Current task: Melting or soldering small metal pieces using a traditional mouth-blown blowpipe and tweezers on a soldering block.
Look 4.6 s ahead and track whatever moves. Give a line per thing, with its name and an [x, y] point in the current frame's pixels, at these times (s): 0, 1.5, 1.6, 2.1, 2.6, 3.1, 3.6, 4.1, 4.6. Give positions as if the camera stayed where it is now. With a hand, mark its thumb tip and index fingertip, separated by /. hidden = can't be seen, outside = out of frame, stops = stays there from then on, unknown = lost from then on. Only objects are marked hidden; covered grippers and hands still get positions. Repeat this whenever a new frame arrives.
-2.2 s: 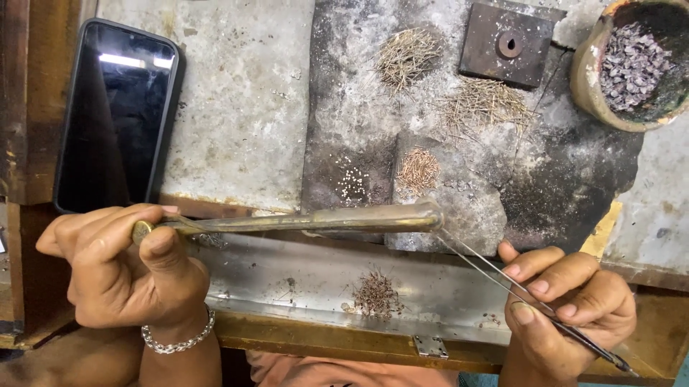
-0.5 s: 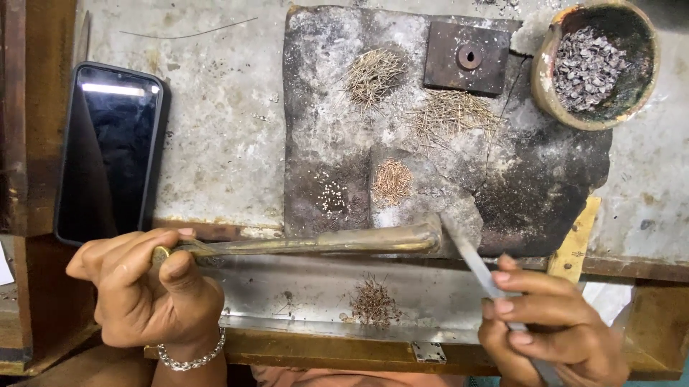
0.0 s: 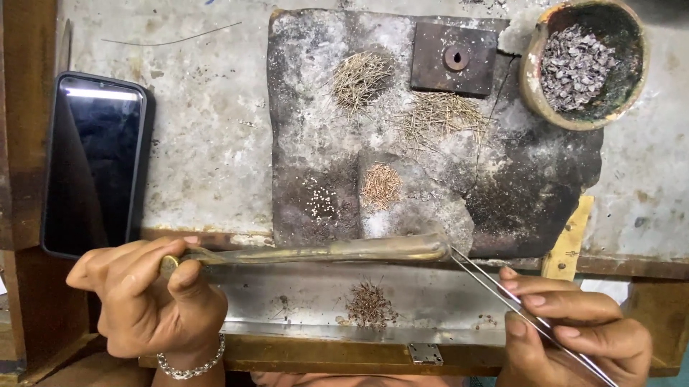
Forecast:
brass soldering torch: [305, 253] [285, 251] [284, 250] [281, 250] [283, 249] [293, 247] [287, 247] [288, 254] [270, 245]
steel tweezers: [533, 319] [522, 309] [534, 306] [520, 296] [515, 298] [510, 312] [544, 316] [518, 303] [520, 300]
left hand: [183, 263]/[177, 247] [161, 266]/[154, 252] [159, 266]/[155, 252] [155, 265]/[154, 250] [158, 267]/[154, 250] [166, 263]/[164, 247] [163, 262]/[160, 252] [162, 268]/[161, 253] [142, 267]/[140, 256]
right hand: [512, 320]/[562, 337] [515, 324]/[558, 338] [525, 310]/[567, 340] [507, 303]/[549, 324] [502, 305]/[539, 328] [513, 334]/[551, 358] [531, 319]/[564, 333] [512, 309]/[545, 323] [514, 306]/[547, 319]

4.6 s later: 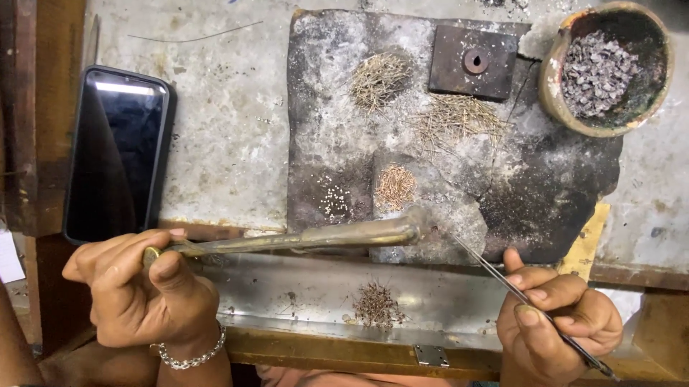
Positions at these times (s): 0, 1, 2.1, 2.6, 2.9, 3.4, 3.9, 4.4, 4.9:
brass soldering torch: [285, 241] [286, 236] [264, 231] [262, 229] [259, 232] [258, 231] [286, 236] [312, 246] [319, 249]
steel tweezers: [533, 307] [533, 297] [532, 290] [535, 294] [536, 292] [535, 291] [532, 303] stops
left hand: [164, 256]/[160, 246] [160, 252]/[167, 243] [130, 263]/[141, 247] [124, 266]/[138, 249] [117, 272]/[134, 254] [118, 276]/[134, 254] [165, 258]/[170, 246] [192, 262]/[195, 245] [201, 259]/[198, 242]
right hand: [526, 313]/[560, 328] [525, 306]/[560, 323] [523, 294]/[553, 316] [523, 294]/[552, 317] [523, 291]/[551, 313] [521, 291]/[552, 315] [516, 301]/[549, 323] [515, 309]/[552, 327] [520, 310]/[555, 327]

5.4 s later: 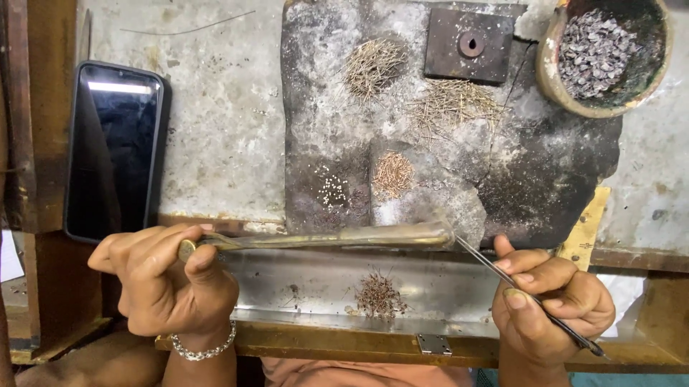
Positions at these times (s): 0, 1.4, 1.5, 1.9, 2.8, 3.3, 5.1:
brass soldering torch: [317, 240] [318, 239] [318, 239] [320, 241] [304, 236] [321, 242] [273, 219]
steel tweezers: [530, 297] [533, 300] [533, 300] [534, 300] [528, 296] [537, 304] outside
left hand: [200, 248]/[198, 235] [201, 248]/[197, 235] [201, 249]/[197, 236] [202, 245]/[199, 230] [186, 248]/[180, 235] [204, 248]/[200, 235] [145, 251]/[150, 241]
right hand: [517, 296]/[549, 312] [516, 296]/[551, 313] [518, 295]/[551, 314] [517, 296]/[550, 312] [519, 296]/[554, 316] [518, 297]/[554, 315] outside

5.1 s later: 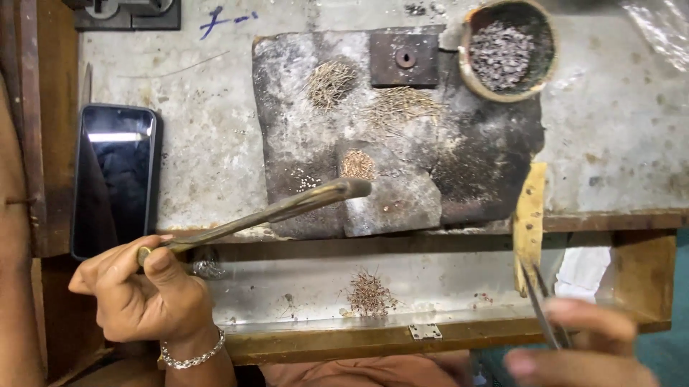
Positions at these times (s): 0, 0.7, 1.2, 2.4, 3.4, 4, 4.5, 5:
brass soldering torch: [258, 217] [245, 207] [234, 214] [282, 224] [308, 226] [310, 225] [297, 224] [298, 226]
steel tweezers: [551, 333] hidden hidden [489, 252] [497, 272] [502, 264] [493, 260] [497, 260]
left hand: [148, 248]/[151, 246] [136, 261]/[147, 252] [122, 262]/[134, 255] [179, 247]/[179, 243] [209, 240]/[204, 235] [210, 238]/[206, 232] [196, 240]/[191, 234] [195, 239]/[191, 236]

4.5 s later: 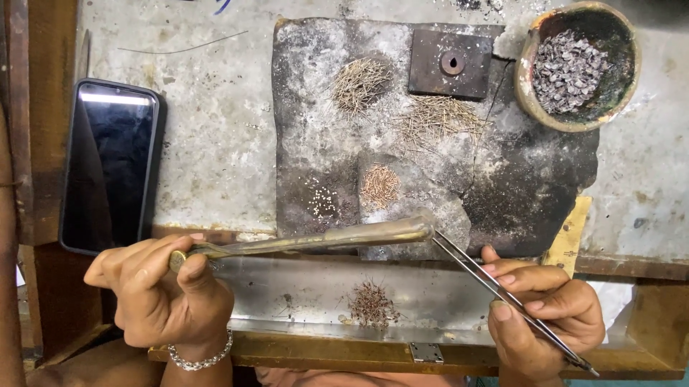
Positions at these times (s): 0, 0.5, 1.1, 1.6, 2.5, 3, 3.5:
steel tweezers: [516, 304] [520, 306] [514, 307] [520, 298] [508, 321] [529, 298] [532, 299]
right hand: [501, 309]/[531, 309] [508, 308]/[539, 310] [496, 309]/[526, 319] [504, 305]/[544, 323] [523, 357]/[528, 354] [517, 300]/[550, 321] [520, 303]/[551, 320]

